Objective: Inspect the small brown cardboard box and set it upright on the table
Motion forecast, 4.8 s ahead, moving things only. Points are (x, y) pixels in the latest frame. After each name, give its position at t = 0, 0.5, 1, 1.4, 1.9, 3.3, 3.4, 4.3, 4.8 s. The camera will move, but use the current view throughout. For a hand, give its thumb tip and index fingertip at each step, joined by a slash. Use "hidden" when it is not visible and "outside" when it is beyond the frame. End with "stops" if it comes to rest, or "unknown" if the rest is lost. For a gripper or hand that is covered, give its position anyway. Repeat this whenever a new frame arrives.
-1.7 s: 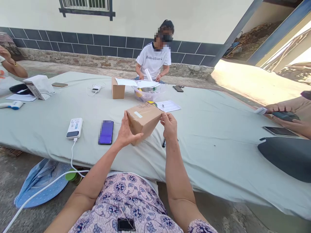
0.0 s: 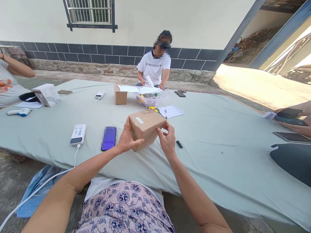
left hand: (143, 141)/(128, 116) (142, 141)/(128, 116) (141, 149)/(128, 124) (140, 150)/(128, 127) (137, 147)/(125, 126) (136, 138)/(130, 125) (135, 137)/(130, 125) (140, 133)/(135, 129) (139, 136)/(131, 126)
right hand: (157, 128)/(163, 121) (166, 122)/(163, 124) (166, 123)/(163, 126) (163, 127)/(161, 130) (157, 133)/(154, 131) (161, 136)/(157, 131) (161, 136)/(157, 131) (145, 141)/(163, 126) (156, 136)/(161, 131)

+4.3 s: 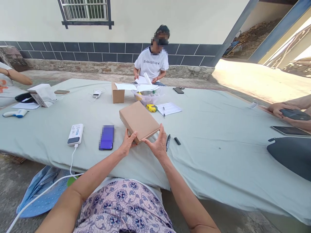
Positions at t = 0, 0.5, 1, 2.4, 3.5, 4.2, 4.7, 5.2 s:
left hand: (136, 131)/(132, 127) (136, 134)/(129, 124) (139, 138)/(128, 125) (133, 138)/(130, 129) stops
right hand: (142, 139)/(160, 123) (153, 134)/(158, 128) (153, 134)/(157, 130) (155, 137)/(155, 132) (153, 139)/(153, 134) (154, 143)/(150, 139) unknown

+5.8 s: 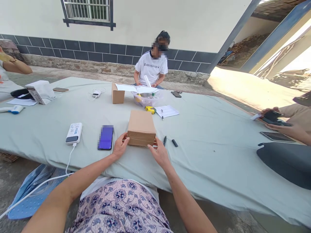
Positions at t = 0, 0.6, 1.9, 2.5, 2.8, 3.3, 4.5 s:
small brown cardboard box with scribbles: (141, 128) (145, 126) (137, 122) (136, 126) (139, 132) (143, 133) (143, 128)
left hand: (129, 138)/(129, 134) (129, 131)/(129, 128) (123, 125)/(115, 116) (111, 124)/(115, 123) (116, 134)/(124, 136) (129, 147)/(129, 149) (153, 160)/(152, 161)
right hand: (149, 145)/(151, 136) (161, 136)/(161, 126) (151, 134)/(151, 123) (154, 132)/(157, 123) (156, 131)/(160, 120) (158, 132)/(162, 121) (155, 122)/(160, 108)

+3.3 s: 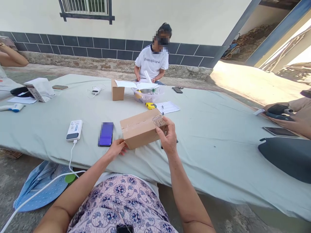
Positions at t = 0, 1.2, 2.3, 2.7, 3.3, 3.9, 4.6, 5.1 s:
small brown cardboard box with scribbles: (143, 129) (143, 124) (143, 120) stops
black marker pen: (162, 140) (162, 140) (162, 140) (162, 140) (163, 139) (176, 136) (175, 137) (173, 141)
left hand: (128, 143)/(129, 145) (152, 155)/(152, 156) (138, 119)/(139, 110) stops
right hand: (158, 127)/(162, 117) (154, 117)/(159, 103) (147, 118)/(156, 108) (149, 119)/(158, 108) (162, 139)/(160, 139) (170, 136)/(170, 133) (169, 133)/(166, 133) (169, 136)/(166, 137)

